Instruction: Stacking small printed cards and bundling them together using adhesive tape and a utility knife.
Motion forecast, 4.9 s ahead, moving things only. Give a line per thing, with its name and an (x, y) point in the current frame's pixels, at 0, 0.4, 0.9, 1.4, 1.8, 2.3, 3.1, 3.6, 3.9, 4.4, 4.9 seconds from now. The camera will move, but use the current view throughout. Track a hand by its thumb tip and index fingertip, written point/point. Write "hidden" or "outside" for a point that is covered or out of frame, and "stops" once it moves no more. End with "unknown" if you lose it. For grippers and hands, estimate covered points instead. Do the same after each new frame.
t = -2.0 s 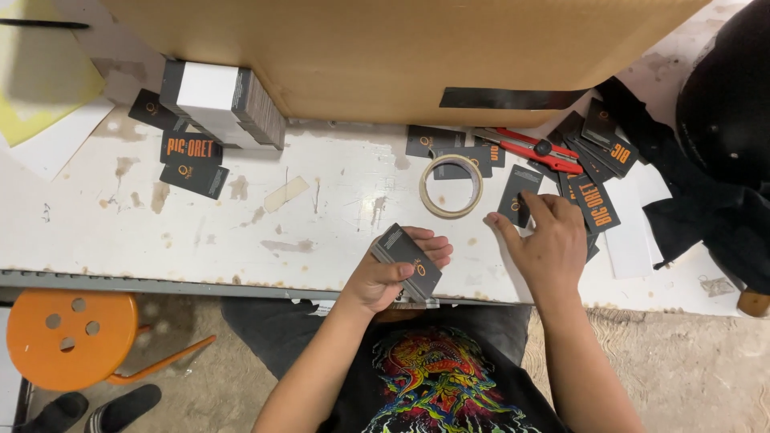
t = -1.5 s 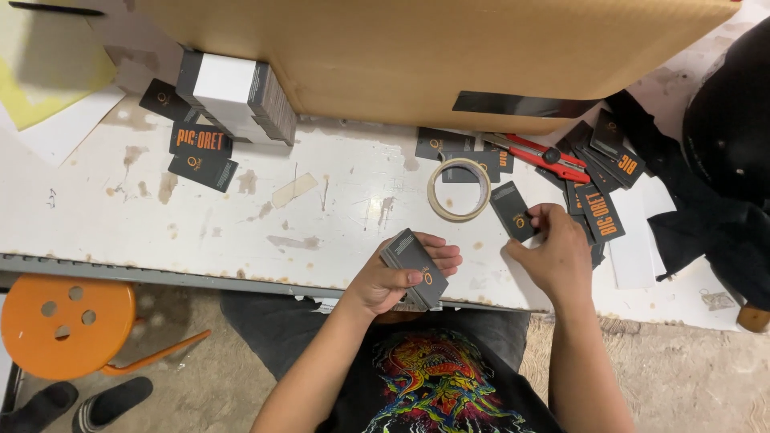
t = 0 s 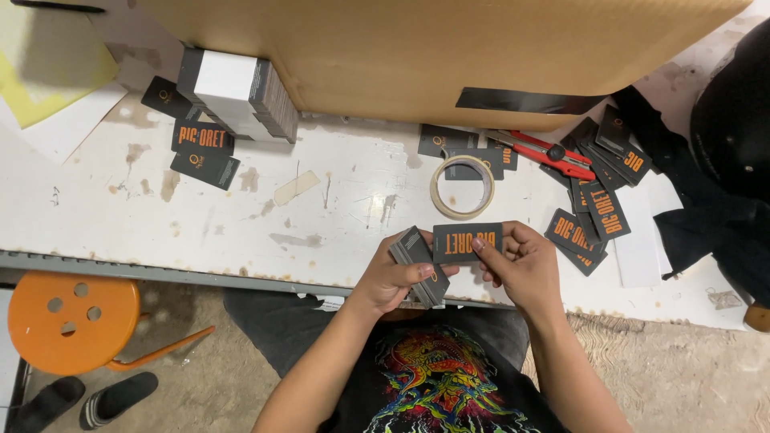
stack of black printed cards: (419, 266) (414, 262) (414, 262) (426, 279) (428, 280) (422, 269) (423, 257) (429, 267) (429, 274) (427, 272) (424, 264)
black card with orange print: (467, 243) (480, 232) (419, 256) hidden hidden hidden hidden hidden hidden hidden hidden
black card with orange print: (574, 233) (574, 233) (574, 233) (574, 233) (574, 233) (563, 235) (435, 247) (434, 262) hidden hidden hidden
black card with orange print: (585, 259) (585, 259) (585, 259) (585, 259) (585, 259) (585, 259) (585, 259) (585, 259) (585, 259) (585, 259) (564, 248)
left hand: (437, 275)/(438, 247) (428, 260)/(439, 235) (424, 265)/(445, 234) (443, 292)/(454, 263) (440, 291)/(453, 260) (433, 278)/(451, 250) (441, 274)/(441, 230) (442, 281)/(449, 250) (443, 282)/(452, 253) (437, 282)/(447, 250) (433, 276)/(451, 240)
right hand: (480, 247)/(485, 242) (494, 243)/(496, 234) (432, 301)/(425, 271) (431, 320)/(441, 274) (432, 332)/(439, 277) (528, 243)/(550, 231) (456, 274)/(464, 247) (445, 316)/(457, 267) (436, 314)/(458, 278) (431, 320)/(446, 276) (546, 267)/(560, 259)

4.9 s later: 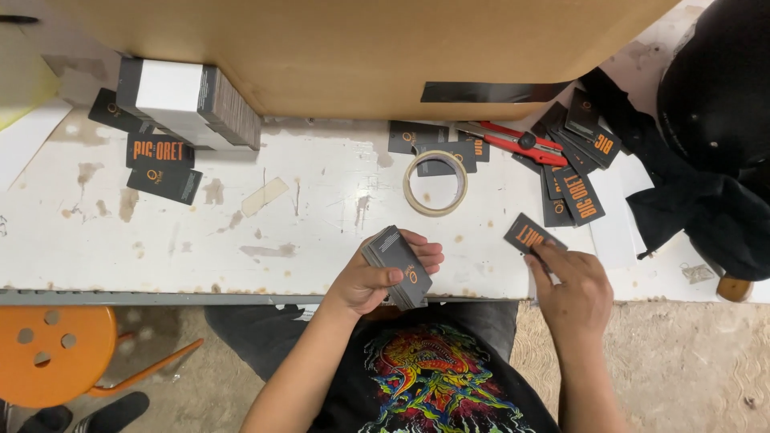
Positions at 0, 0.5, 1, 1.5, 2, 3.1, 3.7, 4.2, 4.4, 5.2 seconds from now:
stack of black printed cards: (397, 268) (393, 271) (387, 267) (395, 277) (396, 288) (390, 265) (389, 267) (396, 282) (397, 283) (392, 266)
black card with orange print: (534, 242) (516, 239) (375, 283) hidden hidden hidden hidden hidden hidden hidden
black card with orange print: (579, 196) (579, 196) (579, 196) (579, 196) (579, 196) (486, 234) (392, 265) hidden hidden hidden
left hand: (407, 280)/(423, 241) (403, 281)/(419, 243) (405, 285)/(422, 242) (405, 288)/(419, 250) (403, 292)/(414, 255) (401, 279)/(424, 242) (407, 284)/(426, 245) (415, 293)/(425, 263) (418, 288)/(424, 257) (399, 269)/(425, 247)
right hand: (523, 257)/(536, 248) (515, 248)/(524, 234) (394, 294)/(388, 263) (403, 317)/(397, 258) (418, 328)/(395, 276) (503, 245)/(504, 231) (416, 269)/(409, 266) (398, 309)/(420, 285) (389, 324)/(418, 282) (527, 199)/(558, 186)

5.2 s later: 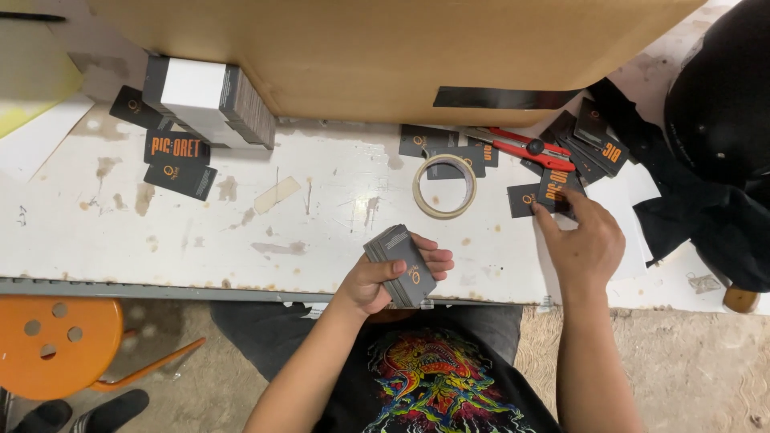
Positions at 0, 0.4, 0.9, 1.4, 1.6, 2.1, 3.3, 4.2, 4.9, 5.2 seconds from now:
stack of black printed cards: (401, 265) (402, 265) (400, 266) (400, 267) (400, 268) (399, 273) (406, 258) (385, 257) (389, 253) (398, 250)
black card with orange print: (555, 186) (553, 188) (555, 194) (566, 211) (537, 222) (408, 272) hidden hidden hidden hidden
left hand: (408, 268)/(434, 247) (409, 268)/(436, 247) (404, 266)/(433, 248) (406, 270)/(434, 251) (407, 271)/(432, 250) (413, 280)/(434, 251) (409, 284)/(395, 245) (358, 249)/(374, 237) (365, 238)/(380, 237) (365, 236)/(381, 234)
right hand: (534, 204)/(566, 192) (524, 200)/(552, 190) (522, 202)/(560, 190) (572, 223)/(580, 216) (569, 245)/(569, 229) (438, 280)/(427, 276) (380, 285)/(418, 222) (389, 265)/(394, 241) (418, 220)/(399, 220) (468, 213)/(426, 209)

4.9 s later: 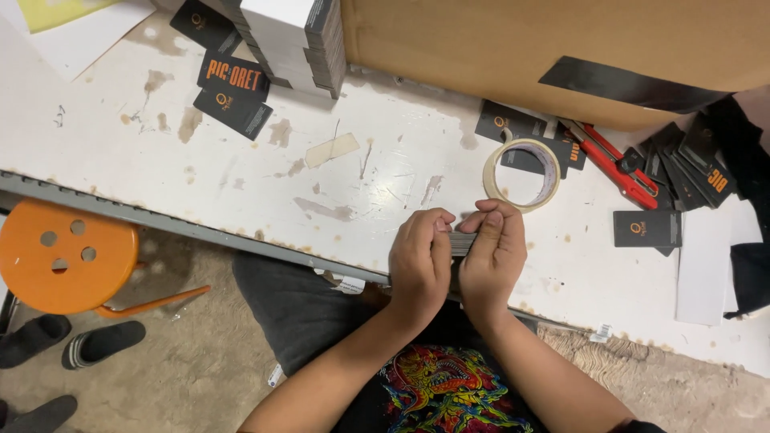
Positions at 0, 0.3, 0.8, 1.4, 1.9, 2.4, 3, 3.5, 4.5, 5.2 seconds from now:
stack of black printed cards: (460, 243) (469, 242) (468, 246) (466, 249) (461, 250) (463, 252) (471, 251) (468, 251) (480, 249) (422, 277)
masking tape roll: (521, 174) (521, 174) (521, 174) (521, 174) (521, 174) (521, 174) (521, 174) (521, 174) (541, 214) (481, 216)
left hand: (437, 220)/(451, 223) (438, 218)/(454, 220) (442, 223)/(458, 223) (450, 255)/(449, 234) (454, 263)/(453, 242) (420, 236)/(420, 193) (489, 272)/(476, 231) (453, 253)/(460, 240) (436, 260)/(461, 249) (389, 281)/(413, 270)
right hand: (502, 213)/(478, 208) (562, 217)/(509, 202) (456, 259)/(464, 230) (466, 245)/(480, 235) (461, 262)/(474, 233) (464, 262)/(473, 236) (468, 263)/(477, 236) (464, 263)/(476, 238) (604, 217)/(572, 227) (528, 205)/(505, 222)

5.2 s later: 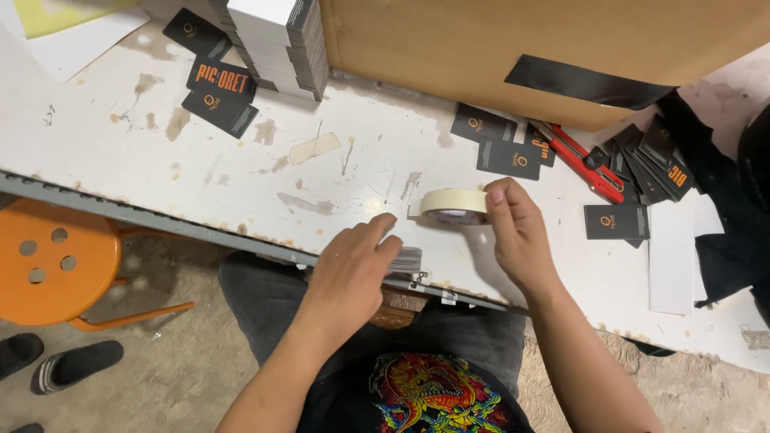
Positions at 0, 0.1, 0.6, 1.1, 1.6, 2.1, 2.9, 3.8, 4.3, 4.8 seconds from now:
stack of black printed cards: (401, 261) (385, 264) (347, 265) (361, 260) (361, 250) (365, 246) (358, 261) (396, 270) (394, 276) (427, 292)
masking tape roll: (458, 207) (436, 206) (384, 200) (383, 201) (400, 207) (398, 209) (399, 203) (402, 211) (442, 226) (443, 228)
left hand: (368, 265)/(391, 255) (355, 269)/(374, 259) (323, 286)/(335, 267) (329, 267)/(343, 252) (326, 263)/(339, 246) (327, 266)/(345, 239) (340, 286)/(344, 248) (366, 280)/(384, 265) (352, 291)/(379, 267) (383, 296)/(407, 285)
right hand: (499, 189)/(479, 207) (474, 188)/(459, 209) (397, 184)/(398, 201) (375, 184)/(387, 202) (382, 187)/(403, 207) (378, 196)/(392, 207) (407, 189)/(403, 214) (406, 199)/(397, 210) (451, 213)/(455, 244) (475, 221)/(438, 238)

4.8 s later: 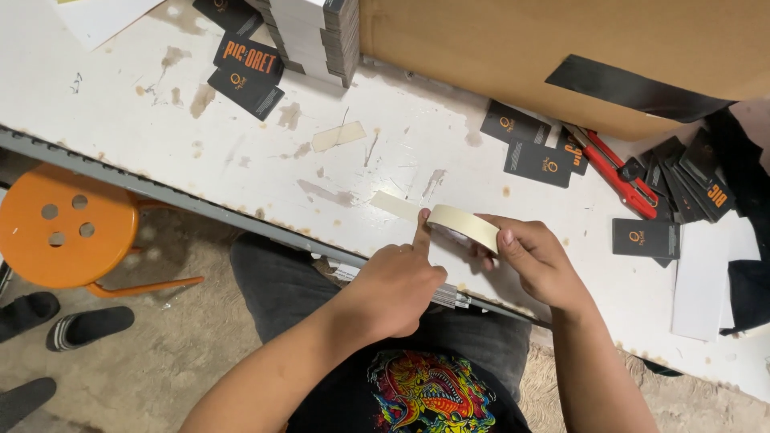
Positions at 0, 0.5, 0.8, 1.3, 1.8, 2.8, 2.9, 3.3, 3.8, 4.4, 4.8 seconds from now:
stack of black printed cards: (443, 296) (464, 309) (465, 307) (490, 320) (500, 324) (518, 331) (507, 326) (474, 315) (464, 309) (484, 311) (483, 311)
masking tape roll: (464, 231) (486, 238) (512, 250) (532, 259) (556, 268) (557, 258) stops
red utility knife: (616, 172) (616, 172) (616, 172) (616, 172) (616, 172) (607, 159) (649, 166) (529, 348) (514, 322) (515, 287) (514, 289)
left hand: (398, 296)/(423, 287) (424, 306)/(444, 299) (422, 304)/(430, 307) (444, 313)/(450, 321) (490, 323)/(486, 327) (478, 324)/(481, 339) (461, 323)/(467, 329) (429, 314)/(435, 319) (424, 310)/(427, 311) (445, 311)/(455, 312) (445, 309)/(454, 311)
right hand: (500, 228)/(459, 241) (520, 234)/(486, 261) (541, 249)/(543, 285) (567, 253)/(569, 292) (573, 263)/(565, 288) (617, 175)/(618, 162) (658, 188)/(654, 177) (535, 371)/(515, 369) (503, 347)/(520, 326) (509, 335)/(518, 274) (501, 333)/(514, 274)

